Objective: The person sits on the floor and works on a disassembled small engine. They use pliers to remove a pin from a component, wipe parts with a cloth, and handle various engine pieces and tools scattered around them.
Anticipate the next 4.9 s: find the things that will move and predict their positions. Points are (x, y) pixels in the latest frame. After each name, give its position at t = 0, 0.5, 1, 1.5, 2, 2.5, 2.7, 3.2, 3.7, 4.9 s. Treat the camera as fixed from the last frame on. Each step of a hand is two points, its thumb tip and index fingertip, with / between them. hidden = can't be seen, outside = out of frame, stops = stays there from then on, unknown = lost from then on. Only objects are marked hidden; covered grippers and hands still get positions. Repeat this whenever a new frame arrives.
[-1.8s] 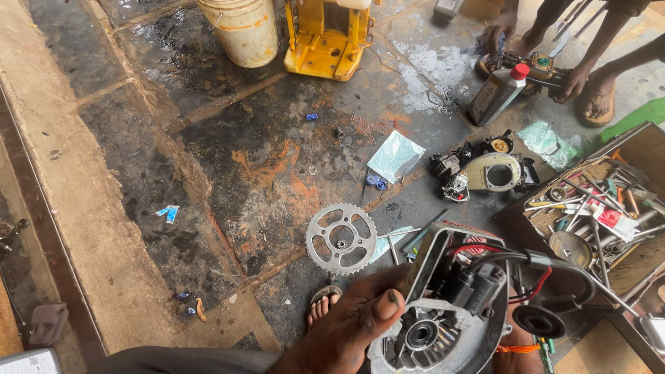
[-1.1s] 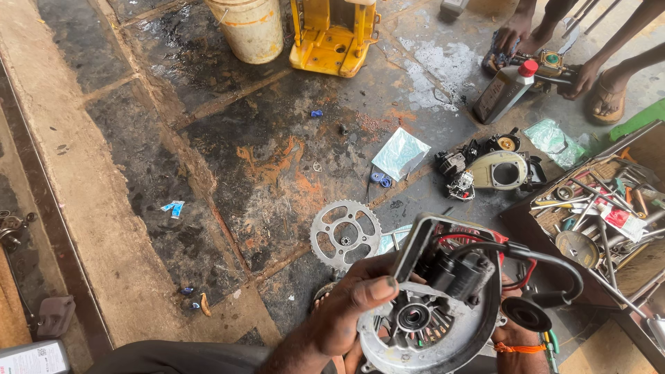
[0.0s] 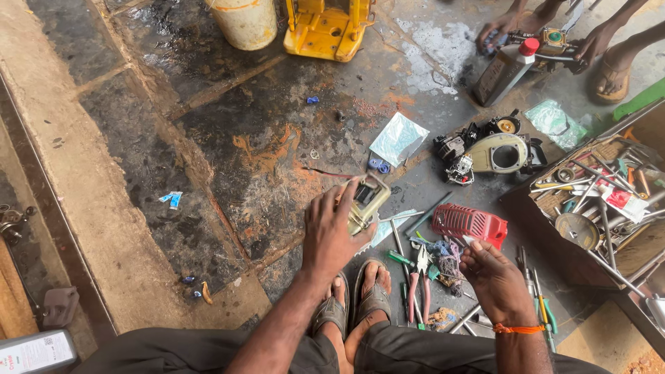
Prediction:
cream engine housing with ignition coil and wires: (364, 202) (355, 217) (347, 217) stops
small white glue tube: (469, 241) (472, 242) (464, 238) (417, 254) (407, 261) (409, 260) (419, 258) (418, 255) (415, 259) hidden
small ball bearing: hidden hidden hidden hidden hidden hidden (398, 237) (411, 248) (409, 250) hidden
left hand: (377, 229)/(354, 178) (374, 250)/(345, 204) (303, 205)/(292, 196) (289, 271)/(289, 269) (295, 251)/(292, 260) (375, 226)/(371, 223) (398, 241)/(399, 227) (406, 247)/(412, 242) (411, 250)/(412, 246) (255, 209)/(257, 211)
right hand: (481, 246)/(471, 243) (484, 248)/(474, 246) (469, 245)/(462, 241) (421, 262)/(418, 258) (411, 269)/(408, 264) (415, 268)/(411, 263) (424, 268)/(419, 259) (428, 265)/(420, 255) (423, 268)/(421, 259) (404, 275)/(404, 272)

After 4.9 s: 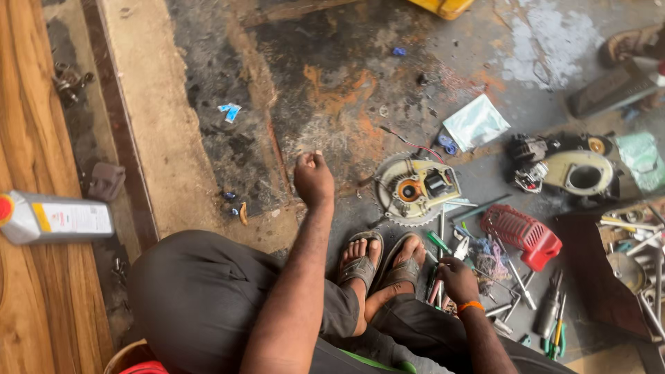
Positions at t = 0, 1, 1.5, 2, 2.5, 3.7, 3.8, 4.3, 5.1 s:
cream engine housing with ignition coil and wires: (420, 188) (417, 189) (503, 171) (415, 187) stops
small ball bearing: hidden hidden hidden hidden hidden (411, 250) (414, 255) (409, 242) (416, 197)
left hand: (318, 148)/(317, 151) (373, 155)/(369, 158) (379, 158)/(372, 160) (368, 216)/(363, 217) (391, 196)/(386, 200) (405, 246)/(404, 253) (407, 252)/(409, 256) (407, 242)/(405, 243) (388, 199)/(379, 203)
right hand: (437, 259)/(437, 255) (459, 196)/(459, 188) (547, 189)/(548, 179) (443, 170)/(438, 161) (482, 209)/(479, 198) (414, 271)/(418, 236) (414, 273)/(419, 243) (414, 269)/(426, 236) (413, 205)/(427, 187)

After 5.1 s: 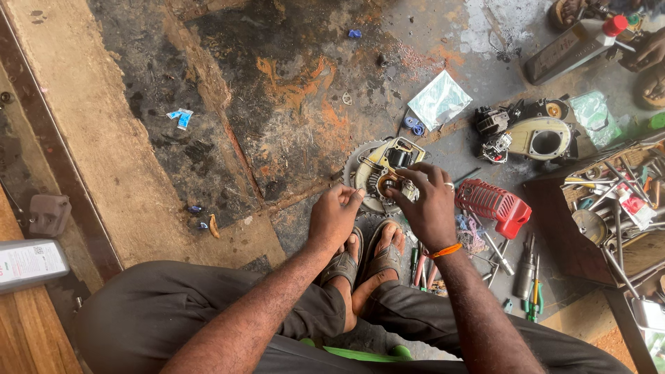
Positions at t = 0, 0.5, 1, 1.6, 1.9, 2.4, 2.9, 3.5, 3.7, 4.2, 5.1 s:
left hand: (361, 192)/(353, 196) (385, 182)/(359, 155) (382, 187)/(351, 167) (383, 198)/(349, 167) (382, 195)/(349, 168) (383, 189)/(346, 163) (382, 193)/(349, 165) (381, 184)/(350, 164) (385, 187)/(348, 169) (391, 194)/(347, 162) (383, 190)/(347, 166)
right hand: (388, 195)/(399, 174) (393, 185)/(420, 173) (392, 187)/(413, 176) (387, 196)/(409, 175) (386, 196)/(410, 177) (391, 185)/(408, 180) (386, 196)/(408, 184) (392, 183)/(404, 180) (389, 187)/(410, 174) (387, 195)/(403, 176) (387, 193)/(402, 179)

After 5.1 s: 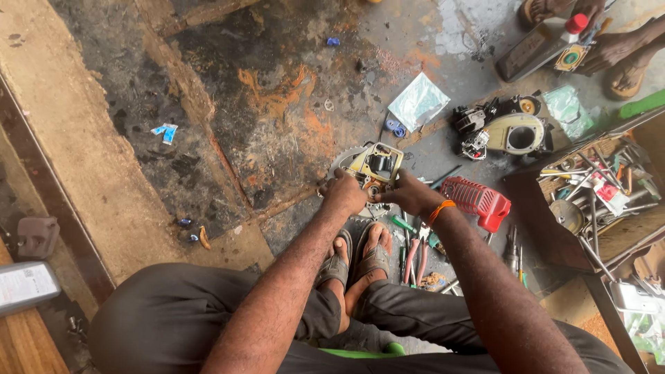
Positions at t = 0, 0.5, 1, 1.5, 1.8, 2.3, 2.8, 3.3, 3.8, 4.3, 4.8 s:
left hand: (368, 193)/(332, 171) (368, 193)/(333, 173) (370, 197)/(333, 174) (370, 189)/(334, 172) (368, 192)/(332, 171) (370, 198)/(334, 179) (370, 189)/(332, 168) (370, 194)/(340, 173) (371, 194)/(341, 173) (364, 193)/(343, 181) (367, 194)/(344, 186)
right hand: (371, 196)/(385, 182) (374, 188)/(389, 180) (373, 196)/(388, 181) (373, 188)/(388, 182) (374, 189)/(389, 185) (376, 198)/(398, 185) (376, 191)/(389, 178) (393, 218)/(378, 190) (394, 221)/(378, 202) (400, 217)/(402, 197) (406, 270)/(411, 251)

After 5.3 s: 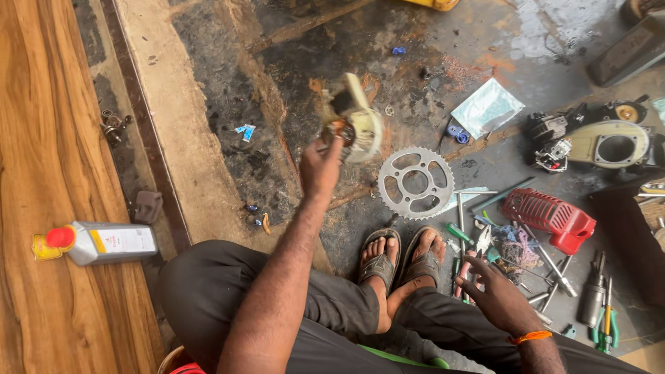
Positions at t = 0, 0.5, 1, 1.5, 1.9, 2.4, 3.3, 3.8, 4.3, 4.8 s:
cream engine housing with ignition coil and wires: (350, 123) (274, 195) (283, 212) stops
small ball bearing: (342, 132) (282, 200) (288, 218) stops
silver crankcase half: hidden hidden hidden hidden hidden hidden (384, 195) (379, 235) (380, 227) (379, 244)
blue multicoloured rag: (516, 249) (516, 249) (516, 249) (516, 249) (516, 249) (516, 249) (516, 249) (506, 244) (544, 208) (392, 245)
left hand: (340, 135)/(332, 140) (276, 189)/(265, 206) (287, 208)/(284, 212) (363, 187)/(365, 173) (398, 266)/(385, 260) (390, 261)/(377, 258) (351, 208)/(368, 187) (367, 209)/(385, 212) (366, 200)/(390, 218) (379, 204)/(396, 215)
right hand: (458, 281)/(466, 257) (429, 300)/(441, 269) (434, 328)/(437, 311) (553, 148)/(577, 153) (549, 139)/(575, 137) (518, 141)/(541, 139) (468, 188)/(471, 160) (505, 245)/(517, 230) (555, 205)/(539, 198) (406, 269)/(402, 235)

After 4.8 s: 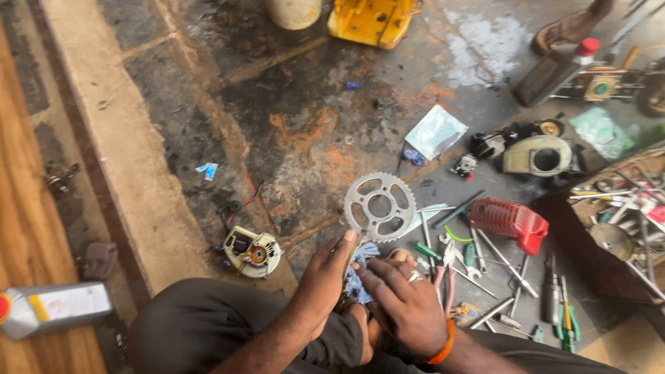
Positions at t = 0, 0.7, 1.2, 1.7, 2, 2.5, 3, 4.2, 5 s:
silver crankcase half: (349, 272) (328, 252) (329, 283) (330, 271) (331, 265) (350, 258) (334, 268) (325, 272) (341, 291)
blue multicoloured rag: (361, 272) (390, 263) (349, 260) (344, 262) (348, 267) (424, 257) (348, 278) (349, 277) (368, 248)
left hand: (344, 233)/(363, 241) (319, 234)/(331, 228) (324, 241)/(336, 242) (335, 249)/(342, 246) (331, 245)/(337, 243) (331, 226)/(347, 217) (327, 244)/(333, 239) (323, 247)/(323, 238) (331, 260)/(342, 254)
right hand: (377, 294)/(369, 261) (401, 262)/(386, 246) (346, 292)/(347, 269) (364, 292)/(355, 271) (357, 297)/(357, 272) (428, 241)/(401, 240) (363, 296)/(364, 283) (360, 308)/(356, 285) (381, 262)/(367, 252)

